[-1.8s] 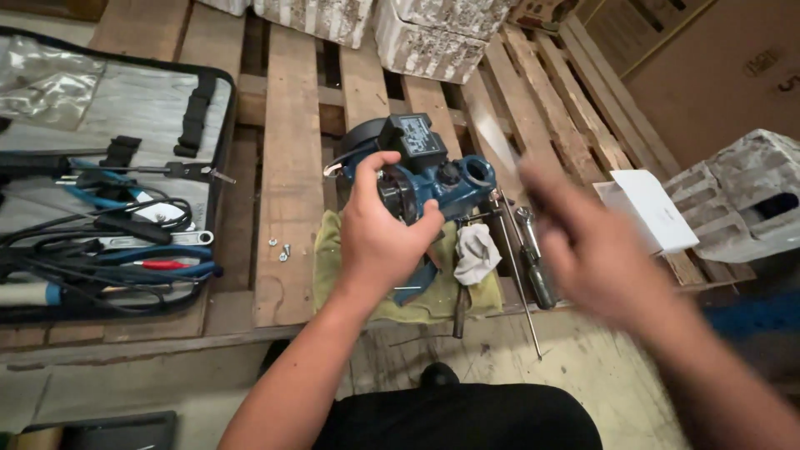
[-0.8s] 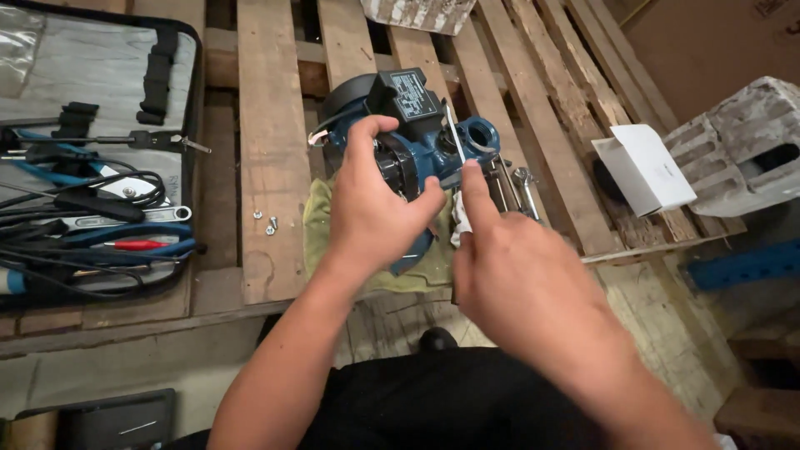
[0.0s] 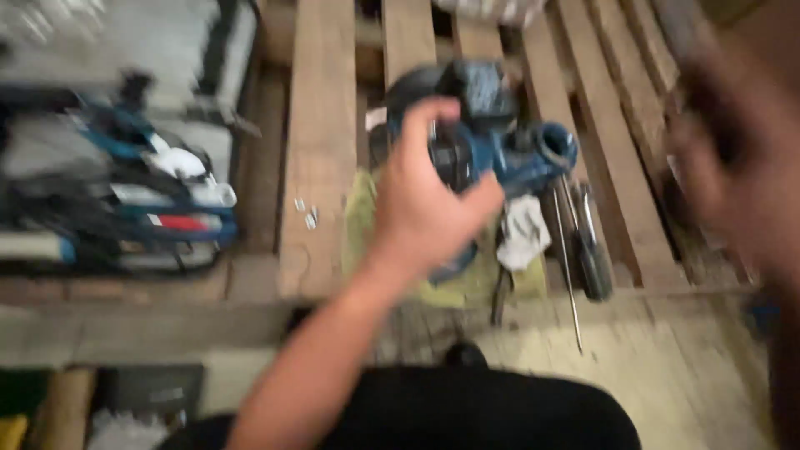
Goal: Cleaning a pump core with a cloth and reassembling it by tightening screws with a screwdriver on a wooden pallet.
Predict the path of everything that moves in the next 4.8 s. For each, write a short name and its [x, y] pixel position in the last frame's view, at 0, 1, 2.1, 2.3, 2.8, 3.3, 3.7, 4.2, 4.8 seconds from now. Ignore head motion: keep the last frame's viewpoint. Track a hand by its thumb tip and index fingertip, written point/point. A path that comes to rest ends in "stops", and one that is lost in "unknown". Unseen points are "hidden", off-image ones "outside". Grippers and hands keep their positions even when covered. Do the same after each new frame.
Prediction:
blue water pump: [475, 144] [475, 132] [477, 137] [476, 131] [482, 121] [490, 126] [507, 125] [541, 131] [520, 131]
flathead screwdriver with black and yellow handle: [700, 75] [587, 170] [559, 154] [554, 135] [652, 188] [583, 210] [580, 211] [570, 205] [593, 211]
left hand: [484, 180]/[453, 116] [490, 180]/[456, 114] [474, 173]/[452, 105] [474, 166]/[449, 101] [489, 160]/[456, 98] [490, 139]/[496, 103] [487, 149]/[518, 109] [542, 127]/[557, 90] [515, 165]/[501, 78]
right hand: [676, 128]/[672, 74] [622, 232]/[582, 158] [573, 197]/[555, 153] [583, 174]/[559, 134] [636, 233]/[659, 181] [576, 236]/[589, 197] [573, 238]/[583, 199] [574, 237]/[576, 195] [589, 265]/[612, 200]

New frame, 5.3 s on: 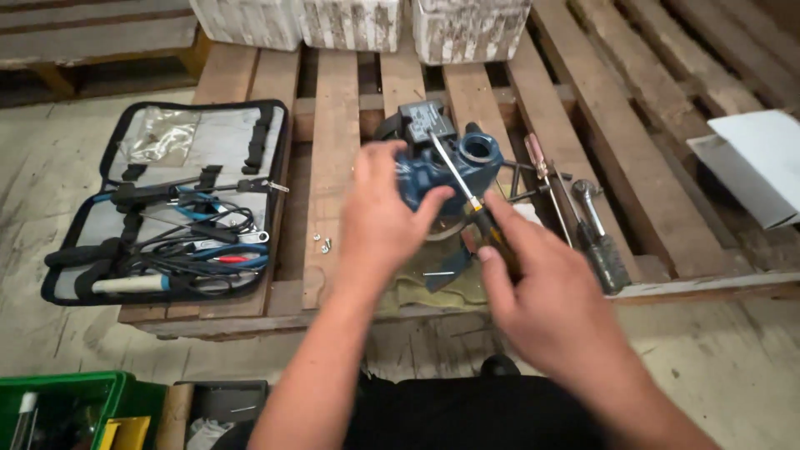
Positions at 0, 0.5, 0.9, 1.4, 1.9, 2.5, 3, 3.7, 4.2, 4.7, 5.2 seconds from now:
blue water pump: [435, 160] [430, 161] [433, 171] [430, 170] [432, 167] [427, 161] [431, 164] [440, 155] [445, 173] [412, 177] [391, 191]
flathead screwdriver with black and yellow handle: [475, 206] [494, 192] [506, 177] [497, 183] [480, 168] [460, 163] [468, 153] [479, 158] [462, 176] [579, 163] [572, 178]
left hand: [449, 187]/[406, 149] [444, 193]/[409, 155] [424, 194]/[400, 145] [399, 165]/[369, 154] [408, 163]/[408, 168] [393, 143]/[404, 144] [397, 146]/[408, 152] [409, 153]/[419, 162] [396, 151]/[409, 148] [331, 189]/[355, 167] [325, 195]/[339, 184]
right hand: [487, 251]/[484, 189] [503, 240]/[499, 175] [532, 216]/[507, 166] [532, 219]/[499, 172] [516, 201]/[487, 157] [488, 207]/[459, 155] [496, 193]/[462, 150] [498, 183]/[467, 153] [480, 196]/[455, 164] [585, 171]/[578, 148] [576, 195]/[573, 171]

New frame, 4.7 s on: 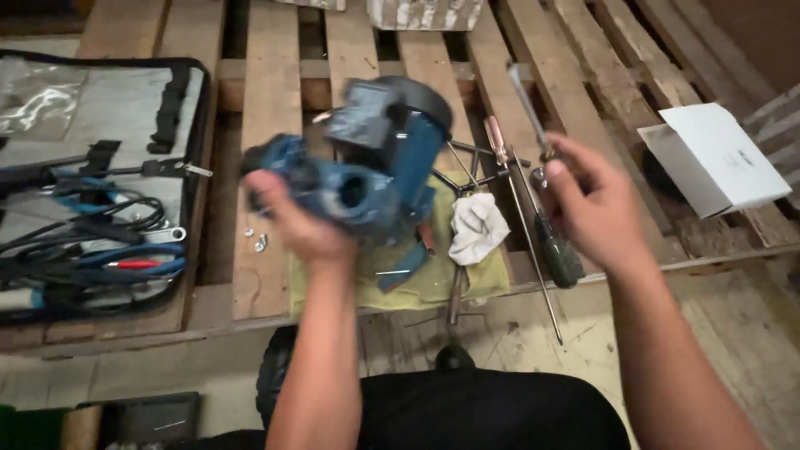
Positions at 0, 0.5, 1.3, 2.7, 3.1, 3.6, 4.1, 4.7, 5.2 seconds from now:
blue water pump: [362, 162] [337, 179] [353, 165] [340, 164] [340, 167] [346, 164] [334, 168] [343, 169] [355, 170]
flathead screwdriver with black and yellow handle: [546, 153] [539, 169] [401, 185] [405, 159] [427, 156] [419, 158] [415, 165] [433, 150] [429, 98]
left hand: [262, 177]/[293, 147] [253, 186]/[273, 169] [387, 216]/[345, 166] [340, 199]/[338, 164] [347, 204]/[330, 142] [359, 202]/[335, 152] [309, 177]/[324, 187] [319, 185]/[339, 163] [318, 182]/[342, 178]
right hand: [552, 162]/[546, 135] [543, 188]/[540, 161] [430, 238]/[397, 173] [446, 196]/[398, 160] [476, 181]/[425, 160] [466, 189]/[415, 158] [462, 194]/[414, 164] [465, 158]/[427, 143] [458, 111]/[426, 87]

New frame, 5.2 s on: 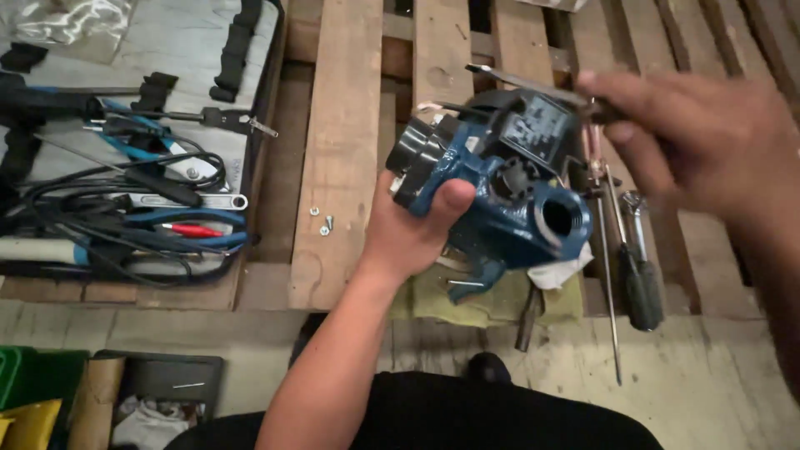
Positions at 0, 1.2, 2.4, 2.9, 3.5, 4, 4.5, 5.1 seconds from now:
blue water pump: [500, 181] [478, 166] [481, 166] [477, 171] [483, 165] [497, 178] [494, 175] [488, 161]
flathead screwdriver with black and yellow handle: [588, 104] [594, 211] [778, 152] [617, 264] [586, 231] [609, 217] [654, 173] [795, 159]
left hand: [466, 192]/[465, 182] [521, 220]/[492, 206] [499, 214]/[480, 208] [542, 227]/[493, 193] [552, 237]/[481, 177] [546, 243]/[515, 196] [540, 238]/[504, 211] [542, 227]/[503, 215]
right hand: [621, 127]/[589, 90] [621, 286]/[599, 199] [763, 176]/[734, 190] [649, 339]/[632, 228] [587, 325]/[595, 211] [608, 308]/[614, 191] [683, 242]/[649, 161] [671, 149]/[665, 134]

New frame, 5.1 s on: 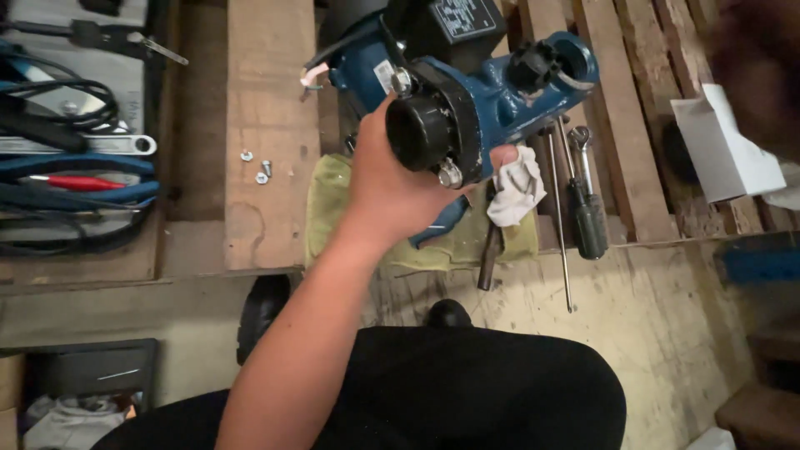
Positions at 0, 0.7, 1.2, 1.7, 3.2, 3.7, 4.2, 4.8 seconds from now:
blue water pump: [450, 81] [447, 80] [439, 76] [445, 83] [442, 86] [426, 84] [428, 84] [418, 80]
flathead screwdriver with black and yellow handle: [756, 63] [585, 158] [569, 135] [555, 54] outside [523, 66] [521, 85] [504, 95]
left hand: [511, 153]/[468, 146] [523, 156]/[474, 126] [511, 164]/[477, 116] [483, 172]/[454, 119] [482, 169]/[453, 136] [486, 170]/[462, 119] [489, 172]/[460, 125] [479, 169]/[438, 94]
right hand: [637, 62]/[631, 47] [578, 265]/[608, 117] [582, 237]/[571, 114] [632, 61]/[558, 43] outside [481, 90]/[546, 99] [506, 116]/[528, 87] [506, 121]/[510, 62]

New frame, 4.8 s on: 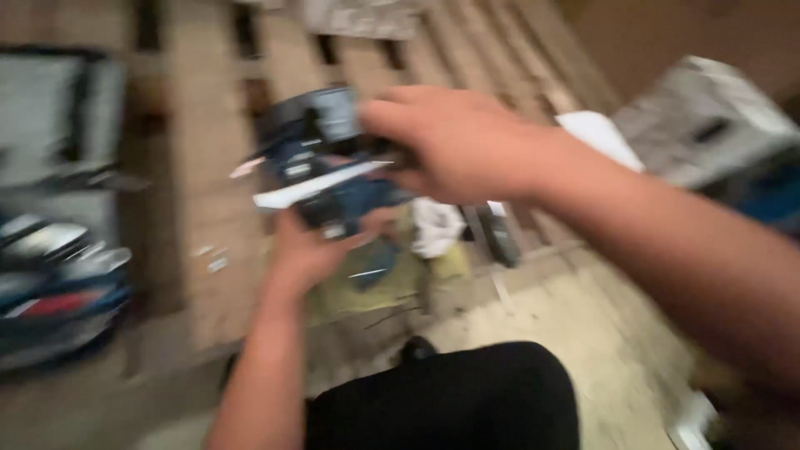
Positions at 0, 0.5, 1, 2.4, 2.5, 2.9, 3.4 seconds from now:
blue water pump: [328, 162] [332, 159] [326, 159] [348, 166] stops
flathead screwdriver with black and yellow handle: [381, 164] [364, 171] [364, 163] [451, 166] [454, 168] [435, 186] [429, 140]
left hand: [388, 215]/[347, 169] [390, 211]/[359, 177] [385, 214]/[348, 179] [390, 214]/[352, 181] [390, 213]/[353, 180] [390, 214]/[356, 179] [390, 221]/[358, 185]
right hand: [387, 180]/[380, 143] [409, 177]/[382, 157] [384, 171]/[383, 145] [471, 205]/[446, 157] [466, 211]/[442, 161] [453, 230]/[431, 179] [455, 146]/[424, 134]

